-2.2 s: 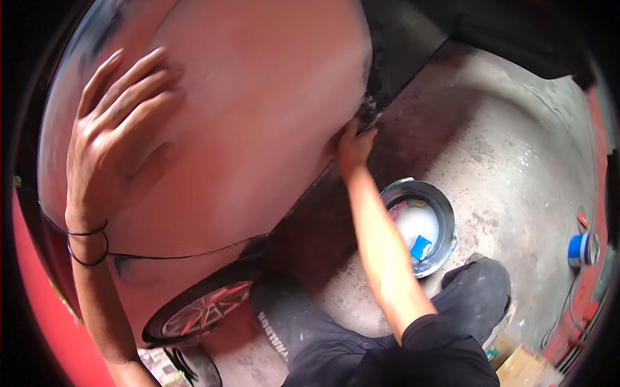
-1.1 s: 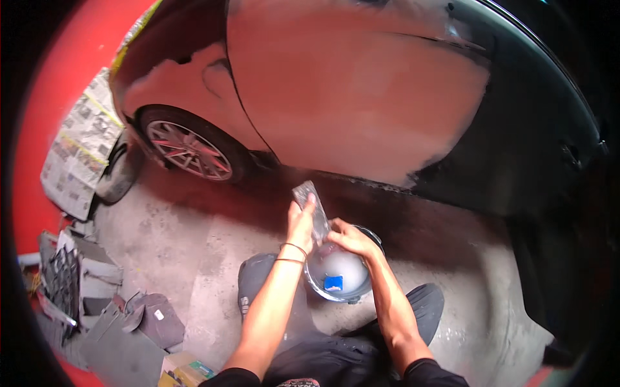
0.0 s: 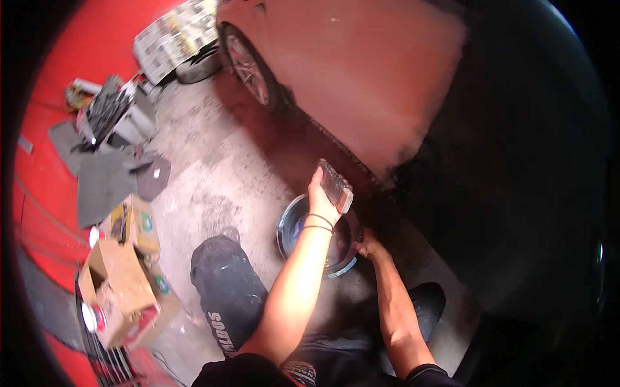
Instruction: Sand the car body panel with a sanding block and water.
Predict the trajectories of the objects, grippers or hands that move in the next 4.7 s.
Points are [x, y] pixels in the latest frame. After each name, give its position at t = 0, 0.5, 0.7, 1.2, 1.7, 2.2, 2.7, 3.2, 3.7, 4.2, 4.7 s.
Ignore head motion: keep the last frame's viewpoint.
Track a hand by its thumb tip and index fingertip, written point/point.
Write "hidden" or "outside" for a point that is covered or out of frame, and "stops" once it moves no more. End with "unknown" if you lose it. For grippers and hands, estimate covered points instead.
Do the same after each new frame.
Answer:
dark rectangular sanding block: [334, 186] [328, 147] [333, 152] [316, 134] [307, 75] [279, 58] [272, 40] [269, 54] [272, 66] [272, 57] [291, 65]
dark water bucket: [319, 235] [347, 264] stops
left hand: [318, 168]/[333, 172] [315, 131]/[324, 133] [321, 135]/[330, 138] [305, 121]/[313, 127] [307, 71]/[302, 77] [281, 59]/[270, 58] [279, 45]/[270, 43] [274, 54]/[270, 56] [280, 63]/[278, 64] [278, 56]/[276, 58] [293, 61]/[291, 67]
right hand: [352, 246]/[358, 223] [380, 266]/[386, 259] [356, 267]/[358, 267] [343, 195]/[341, 199] [468, 34]/[418, 12] [456, 35]/[433, 10] [459, 44]/[446, 16] [457, 42]/[442, 14] [450, 42]/[438, 15] [451, 40]/[434, 15] [439, 24]/[419, 2]

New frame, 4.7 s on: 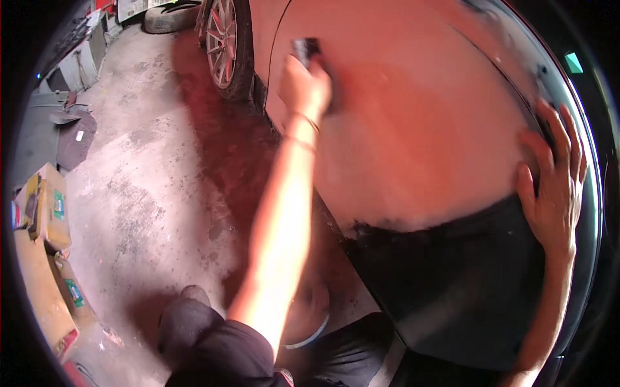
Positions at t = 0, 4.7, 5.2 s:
dark rectangular sanding block: [310, 62] [403, 194] [398, 181]
left hand: [318, 60]/[308, 64] [394, 204]/[395, 189] [401, 196]/[395, 175]

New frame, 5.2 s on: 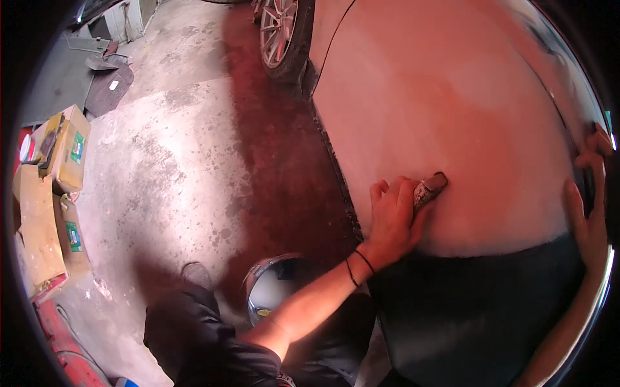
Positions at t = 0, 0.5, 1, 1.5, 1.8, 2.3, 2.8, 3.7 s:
dark rectangular sanding block: [424, 193] [386, 152] [361, 95] [347, 55] [332, 25] [352, 33] [353, 41] [329, 106]
left hand: [424, 209]/[422, 185] [378, 133]/[368, 115] [361, 105]/[351, 94] [352, 61]/[340, 50] [340, 37]/[328, 26] [355, 45]/[347, 37] [360, 42]/[347, 42] [355, 99]/[344, 111]

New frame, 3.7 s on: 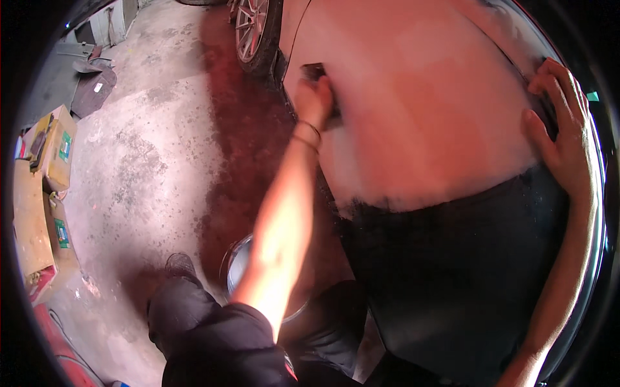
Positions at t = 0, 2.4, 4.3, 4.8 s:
dark rectangular sanding block: [321, 91] [298, 95] [315, 92] [299, 65]
left hand: [342, 84]/[333, 95] [330, 90]/[325, 96] [318, 82]/[312, 86] [306, 58]/[301, 65]
right hand: [546, 117]/[550, 90] [547, 124]/[550, 108] unknown

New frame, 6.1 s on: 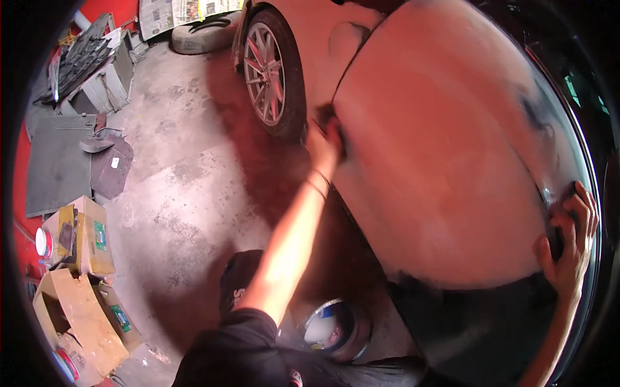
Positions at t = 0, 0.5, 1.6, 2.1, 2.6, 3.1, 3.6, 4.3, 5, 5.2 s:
dark rectangular sanding block: [329, 128] [331, 102] [374, 139] [391, 179] [372, 182] [371, 180] [327, 152] [325, 238] [303, 245] [294, 249]
left hand: [340, 124]/[331, 121] [342, 94]/[333, 92] [392, 138]/[387, 130] [409, 172]/[399, 156] [398, 176]/[390, 168] [378, 170]/[366, 164] [335, 141]/[330, 139] [306, 223]/[312, 221] [294, 232]/[296, 232] [283, 236]/[286, 235]
right hand: [555, 238]/[565, 224] [557, 238]/[567, 224] [554, 242]/[568, 226] [554, 260]/[566, 247] [554, 249]/[565, 232] [557, 236]/[566, 217] [555, 239]/[563, 222] [332, 318]/[328, 321] [361, 160]/[343, 129] [354, 170]/[335, 140]

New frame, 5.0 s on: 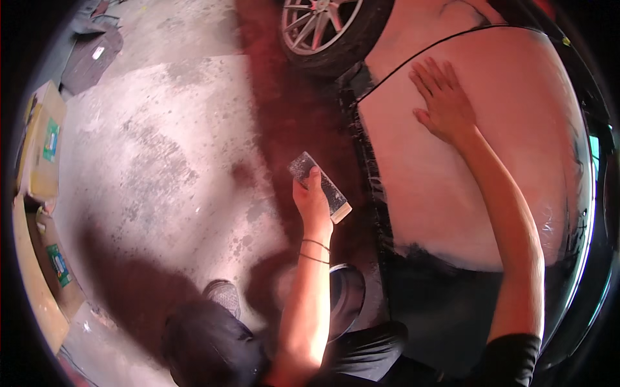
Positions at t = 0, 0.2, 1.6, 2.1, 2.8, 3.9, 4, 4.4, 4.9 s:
dark rectangular sanding block: [321, 187] [311, 190] [371, 222] [394, 226] [449, 207] [423, 175] [450, 202] [416, 137] [428, 130]
left hand: [314, 168]/[313, 169] [303, 169]/[302, 169] [370, 203]/[369, 198] [405, 211]/[407, 207] [454, 195]/[442, 172] [429, 173]/[420, 148] [450, 204]/[448, 181] [427, 136]/[419, 112] [439, 130]/[431, 103]
right hand: [421, 112]/[418, 74] [405, 119]/[400, 81] [426, 248]/[432, 218] [511, 254]/[521, 238] [559, 236]/[565, 220] stops

